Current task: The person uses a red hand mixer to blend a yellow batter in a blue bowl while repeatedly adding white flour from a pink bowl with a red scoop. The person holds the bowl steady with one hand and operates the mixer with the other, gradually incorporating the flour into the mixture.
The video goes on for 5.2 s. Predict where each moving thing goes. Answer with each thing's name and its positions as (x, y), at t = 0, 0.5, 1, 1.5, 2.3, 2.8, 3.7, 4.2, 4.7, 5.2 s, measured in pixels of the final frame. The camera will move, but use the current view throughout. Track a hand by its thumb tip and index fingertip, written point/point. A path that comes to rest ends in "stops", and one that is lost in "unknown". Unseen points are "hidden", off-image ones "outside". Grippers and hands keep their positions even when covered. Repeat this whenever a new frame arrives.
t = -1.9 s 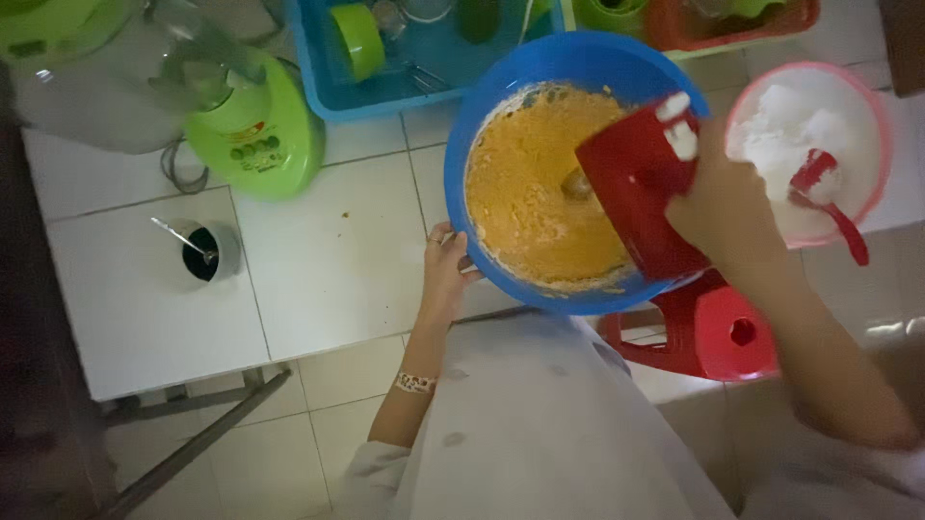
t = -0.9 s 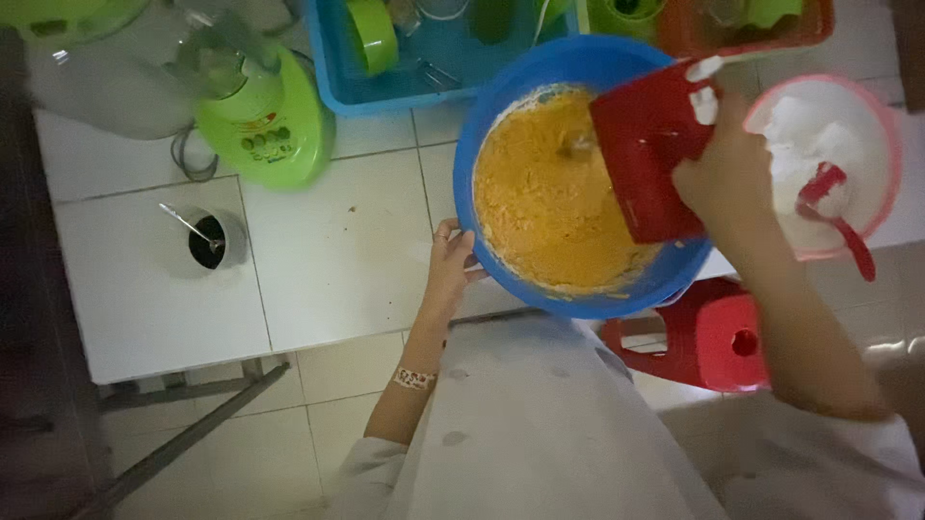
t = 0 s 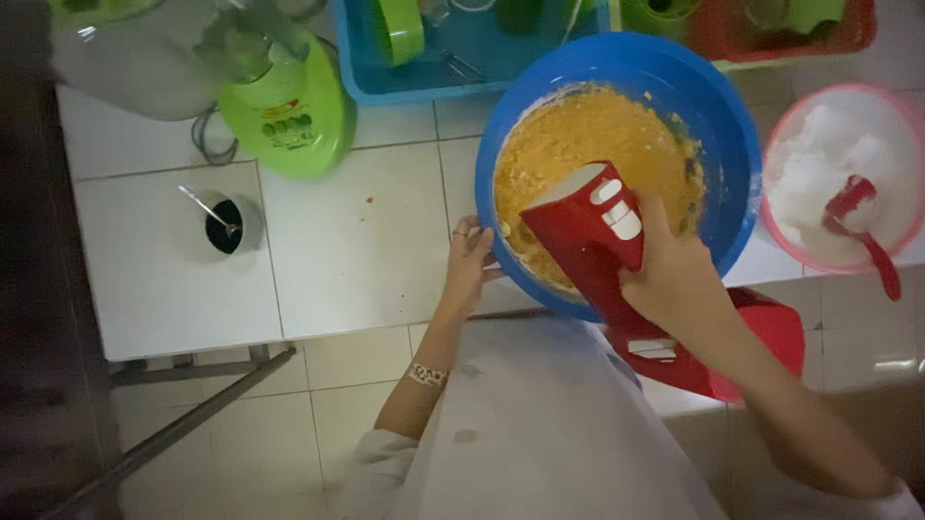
red hand mixer: (590, 238) (580, 180) (604, 240) (595, 238) (579, 234) (603, 252) (714, 195) (608, 231) (641, 164) (604, 248)
right hand: (616, 271)/(626, 206) (605, 195)/(617, 119) (631, 268)/(637, 195) (618, 282)/(626, 202) (608, 280)/(612, 207) (637, 296)/(641, 222) (759, 203)/(776, 140) (649, 257)/(651, 197) (670, 179)/(690, 113) (634, 289)/(640, 223)

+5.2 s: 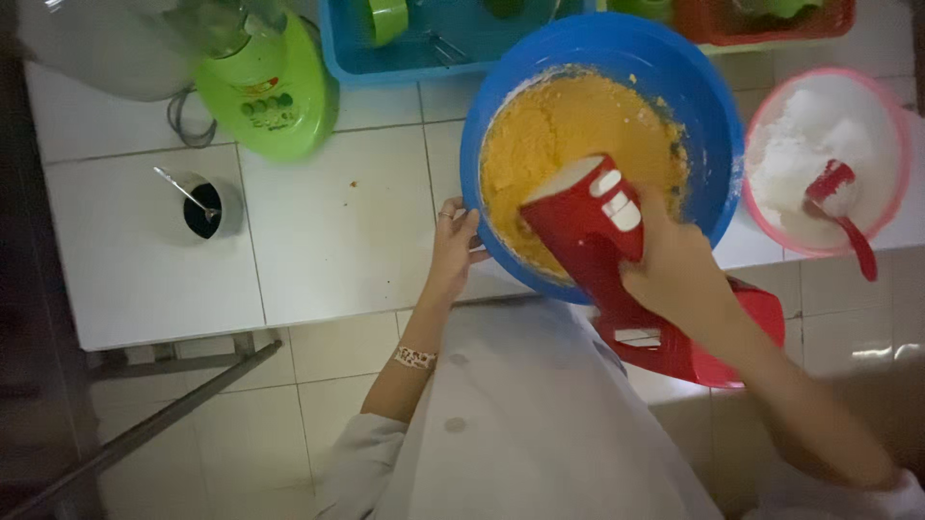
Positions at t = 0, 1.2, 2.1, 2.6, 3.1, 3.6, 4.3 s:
red hand mixer: (588, 228) (570, 162) (602, 182) (725, 128) (637, 232) (651, 99) (613, 210)
right hand: (618, 268)/(624, 202) (599, 188)/(612, 95) (644, 203)/(656, 132) (755, 121)/(798, 72) (634, 244)/(669, 180) (664, 77)/(714, 39) (627, 198)/(648, 143)

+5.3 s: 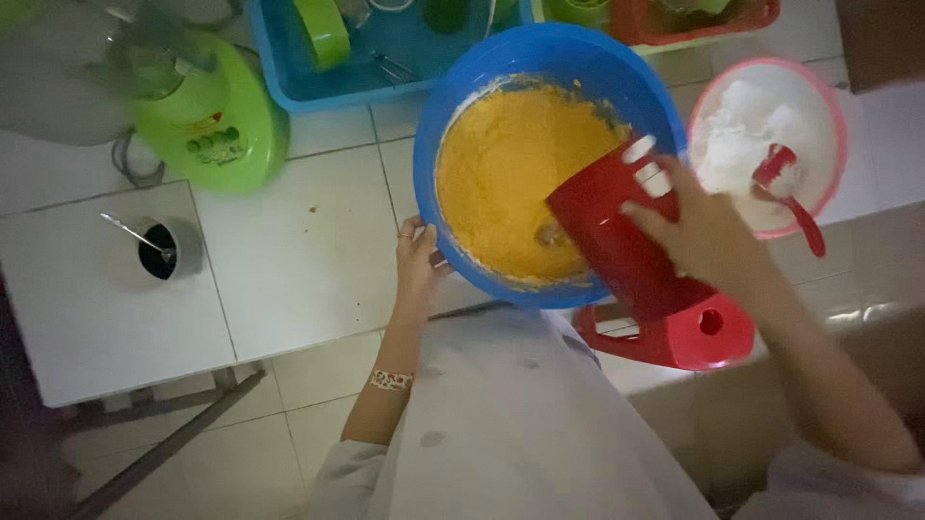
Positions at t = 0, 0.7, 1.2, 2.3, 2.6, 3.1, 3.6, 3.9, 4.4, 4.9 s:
red hand mixer: (624, 224) (621, 101) (641, 232) (568, 238) (611, 233) (510, 119) (551, 93) (593, 133) (541, 199) (550, 130)
left hand: (433, 224)/(431, 221) (434, 224)/(436, 214) (431, 221)/(433, 217) (426, 218)/(428, 214) (425, 216)/(427, 213) (533, 148)/(521, 129) (565, 63)/(546, 71) (615, 106)/(589, 110) (555, 186)/(526, 177) (559, 107)/(528, 78)
right hand: (640, 199)/(660, 157) (631, 69)/(669, 34) (660, 197)/(684, 178) (565, 222)/(596, 195) (618, 220)/(645, 188) (503, 127)/(497, 91) (691, 191)/(696, 177) (654, 254)/(661, 259) (670, 230)/(643, 223) (811, 252)/(812, 252)

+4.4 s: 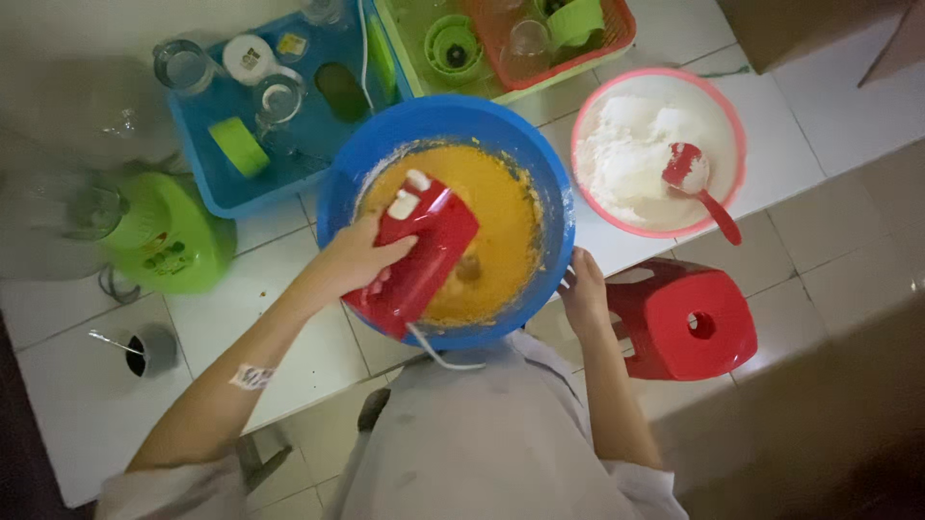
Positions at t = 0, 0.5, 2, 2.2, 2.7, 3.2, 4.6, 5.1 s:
red hand mixer: (413, 254) (415, 192) (361, 191) (393, 170) (465, 202) (389, 254) (418, 251) (326, 241)
red scoop: (698, 188) (698, 188) (692, 101) (668, 126) (677, 152) (701, 152) (715, 143) (697, 139)
left hand: (417, 242)/(400, 237) (409, 174)/(387, 154) (349, 175)/(320, 144) (381, 151)/(369, 130) (466, 179)/(452, 178) (384, 234)/(355, 211) (426, 226)/(416, 214) (317, 213)/(321, 216)
right hand: (585, 250)/(564, 247) (712, 246)/(715, 246) (732, 105)/(705, 104) (707, 118)/(696, 119) (721, 150)/(712, 149) (754, 160)/(739, 162) (771, 162)/(763, 158) (762, 152)/(749, 149)

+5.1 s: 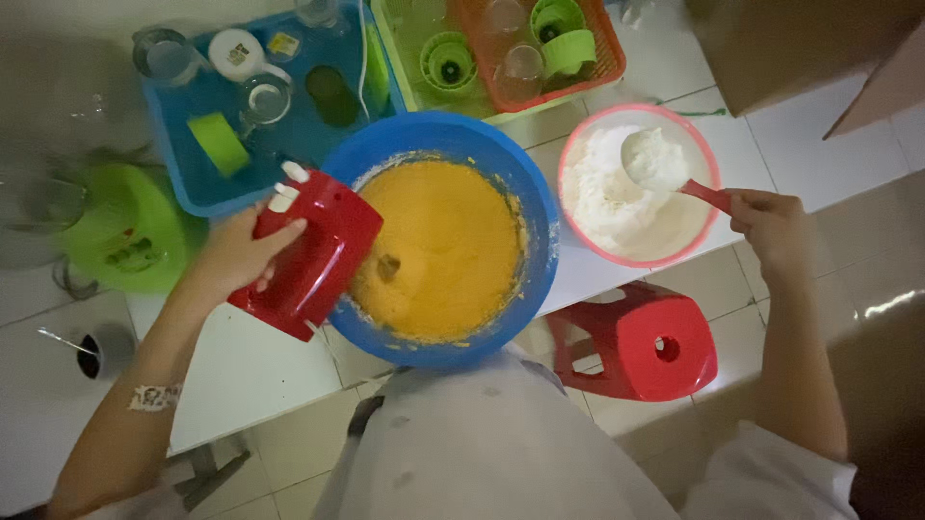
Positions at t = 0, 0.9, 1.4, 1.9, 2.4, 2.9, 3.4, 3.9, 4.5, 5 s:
red hand mixer: (308, 253) (399, 170) (340, 270) (343, 195) (427, 196) (341, 278) (339, 193) (428, 190) (362, 269) (337, 200)
red scoop: (676, 178) (529, 206) (511, 201) (503, 248) (537, 255) (498, 195) (510, 195) (536, 256) (709, 165) (659, 197)
left hand: (300, 224)/(304, 226) (390, 142)/(372, 129) (339, 236)/(328, 234) (344, 171)/(322, 149) (430, 167)/(407, 142) (343, 260)/(324, 239) (336, 171)/(309, 154) (421, 164)/(424, 151) (371, 245)/(347, 216) (327, 174)/(320, 165)
right hand: (735, 196)/(723, 192) (567, 214)/(564, 214) (550, 211)/(548, 215) (544, 249)/(541, 250) (576, 267)/(572, 266) (532, 200)/(526, 205) (547, 215)/(541, 219) (587, 302)/(567, 277) (743, 217)/(738, 187) (692, 209)/(682, 222)

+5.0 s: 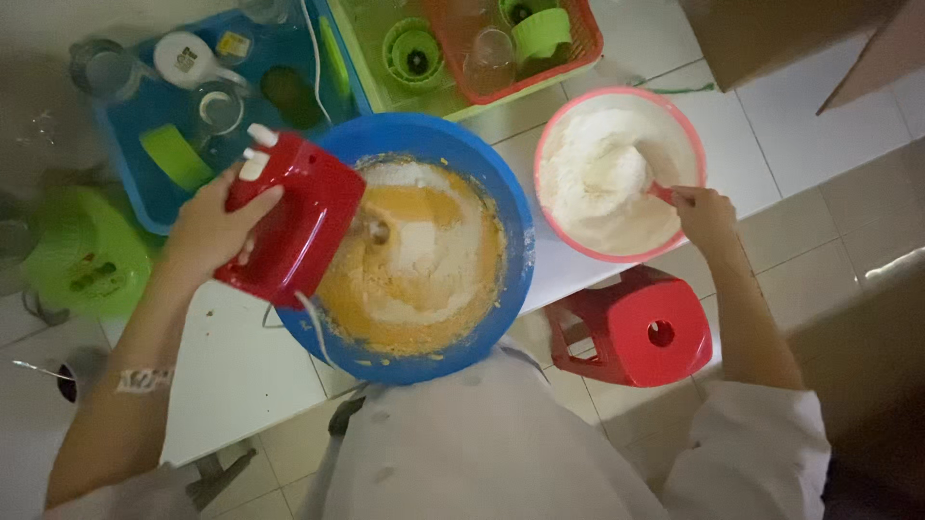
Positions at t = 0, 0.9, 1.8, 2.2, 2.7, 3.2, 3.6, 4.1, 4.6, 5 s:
red hand mixer: (292, 217) (360, 270) (343, 176) (397, 214) (321, 290) (322, 202) (394, 200) (341, 287) (306, 213) (383, 204)
red scoop: (643, 183) (652, 185) (688, 174) (690, 173) (682, 176) (685, 175) (679, 171) stops
left hand: (276, 192)/(271, 180) (370, 250)/(345, 261) (331, 149)/(329, 133) (391, 184)/(395, 167) (332, 264)/(316, 247) (310, 192)/(299, 150) (395, 182)/(390, 159) (346, 267)/(330, 266) (297, 199)/(288, 179) (376, 184)/(369, 159)
right hand: (678, 196)/(669, 208) (688, 199)/(683, 202) (724, 193)/(722, 195) (722, 191)/(712, 192) (721, 202)/(711, 196) (720, 192)/(711, 193) (717, 189)/(710, 187) (714, 185)/(710, 186) (720, 182)/(714, 179) (723, 188)/(719, 185)

